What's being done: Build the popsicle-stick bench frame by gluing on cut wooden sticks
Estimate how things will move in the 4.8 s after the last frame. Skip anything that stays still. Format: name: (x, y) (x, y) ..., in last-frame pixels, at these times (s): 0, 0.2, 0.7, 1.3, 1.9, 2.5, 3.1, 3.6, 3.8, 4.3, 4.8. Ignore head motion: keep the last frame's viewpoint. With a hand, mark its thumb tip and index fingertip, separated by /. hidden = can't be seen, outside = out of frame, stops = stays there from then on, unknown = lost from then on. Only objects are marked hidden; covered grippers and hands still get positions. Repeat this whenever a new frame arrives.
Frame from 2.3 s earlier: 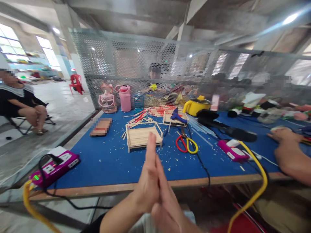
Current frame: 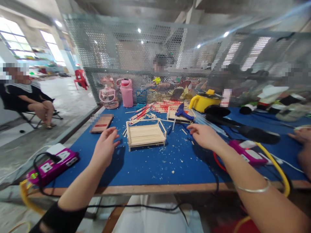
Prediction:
popsicle-stick bench frame: (146, 134) (146, 134) (152, 133) (151, 134) (151, 133) (147, 133) (148, 133) (149, 133) (148, 133) (149, 134) (153, 134)
blue hot glue gun: (183, 113) (183, 113) (183, 113) (183, 113) (183, 113) (183, 113) (183, 108) stops
left hand: (119, 131)/(118, 129) (132, 124)/(131, 126) (140, 124)/(140, 124) (141, 125)/(140, 124) (139, 128)/(137, 124) (138, 127)/(136, 124) (138, 126)/(136, 124) (138, 126)/(137, 124) (138, 126)/(136, 123) (138, 128)/(137, 125) (135, 122)/(135, 121)
right hand: (195, 134)/(187, 130) (173, 130)/(166, 127) (173, 130)/(172, 123) (173, 131)/(169, 123) (177, 132)/(168, 124) (184, 121)/(181, 116) (186, 111)/(186, 109) (181, 111)/(186, 107) (182, 110)/(187, 104) (170, 129)/(171, 133) (175, 125)/(170, 120)

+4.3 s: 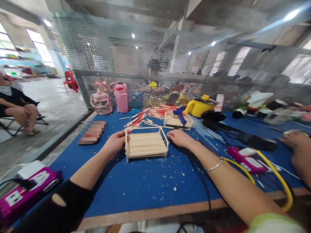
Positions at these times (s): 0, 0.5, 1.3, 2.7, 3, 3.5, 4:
left hand: (133, 138)/(132, 133) (130, 131)/(130, 129) (122, 124)/(129, 123) (117, 130)/(123, 133) (127, 143)/(130, 147) (132, 145)/(133, 148) (124, 143)/(126, 144)
right hand: (168, 136)/(169, 141) (173, 133)/(168, 127) (175, 129)/(170, 119) (184, 119)/(175, 119) (164, 131)/(159, 131) (143, 145)/(140, 144) (173, 135)/(169, 131)

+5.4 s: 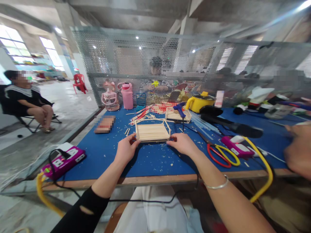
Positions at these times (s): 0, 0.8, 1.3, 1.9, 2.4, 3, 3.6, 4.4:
left hand: (139, 140)/(139, 134) (149, 138)/(157, 133) (146, 135)/(153, 130) (146, 137)/(147, 130) unknown
right hand: (167, 143)/(169, 141) (175, 126)/(170, 119) (168, 130)/(166, 127) (169, 127)/(170, 128) (164, 134)/(165, 132) stops

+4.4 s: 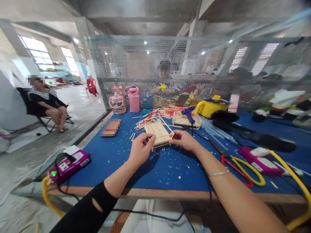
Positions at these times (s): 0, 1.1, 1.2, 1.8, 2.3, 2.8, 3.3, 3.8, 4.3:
left hand: (154, 137)/(155, 138) (154, 136)/(156, 141) (157, 137)/(158, 144) (152, 132)/(152, 134) (145, 130)/(143, 125) (145, 134)/(143, 133) (149, 135)/(144, 126) (144, 132)/(140, 127) (145, 133)/(135, 115)
right hand: (169, 142)/(170, 138) (169, 141)/(170, 138) (169, 141)/(170, 138) (169, 141)/(170, 138) (173, 132)/(175, 132) (173, 131)/(175, 129) (173, 133)/(173, 129) (171, 132)/(174, 129) (170, 133)/(172, 131)

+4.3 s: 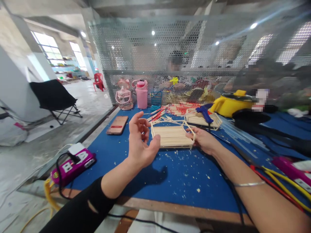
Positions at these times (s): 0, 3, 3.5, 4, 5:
popsicle-stick bench frame: (173, 136) (170, 135) (170, 136) (170, 136) (174, 129)
left hand: (158, 135)/(146, 113) (151, 127)/(153, 130) (156, 131)/(155, 130) (158, 134)/(155, 129) (160, 134)/(157, 121)

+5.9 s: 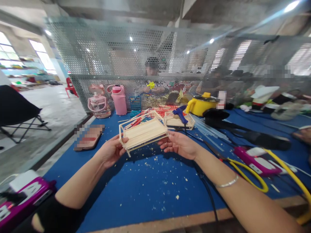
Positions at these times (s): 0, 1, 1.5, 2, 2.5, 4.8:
popsicle-stick bench frame: (144, 133) (139, 126) (141, 127) (133, 115) (139, 119) (143, 141)
left hand: (128, 140)/(129, 132) (124, 138)/(127, 129) (124, 140)/(132, 129) (116, 133)/(122, 126) (122, 135)/(126, 127) unknown
right hand: (167, 137)/(162, 137) (178, 128)/(185, 138) (153, 117)/(150, 120) (164, 122)/(163, 122) (136, 145)/(139, 155) (264, 224)/(261, 218)

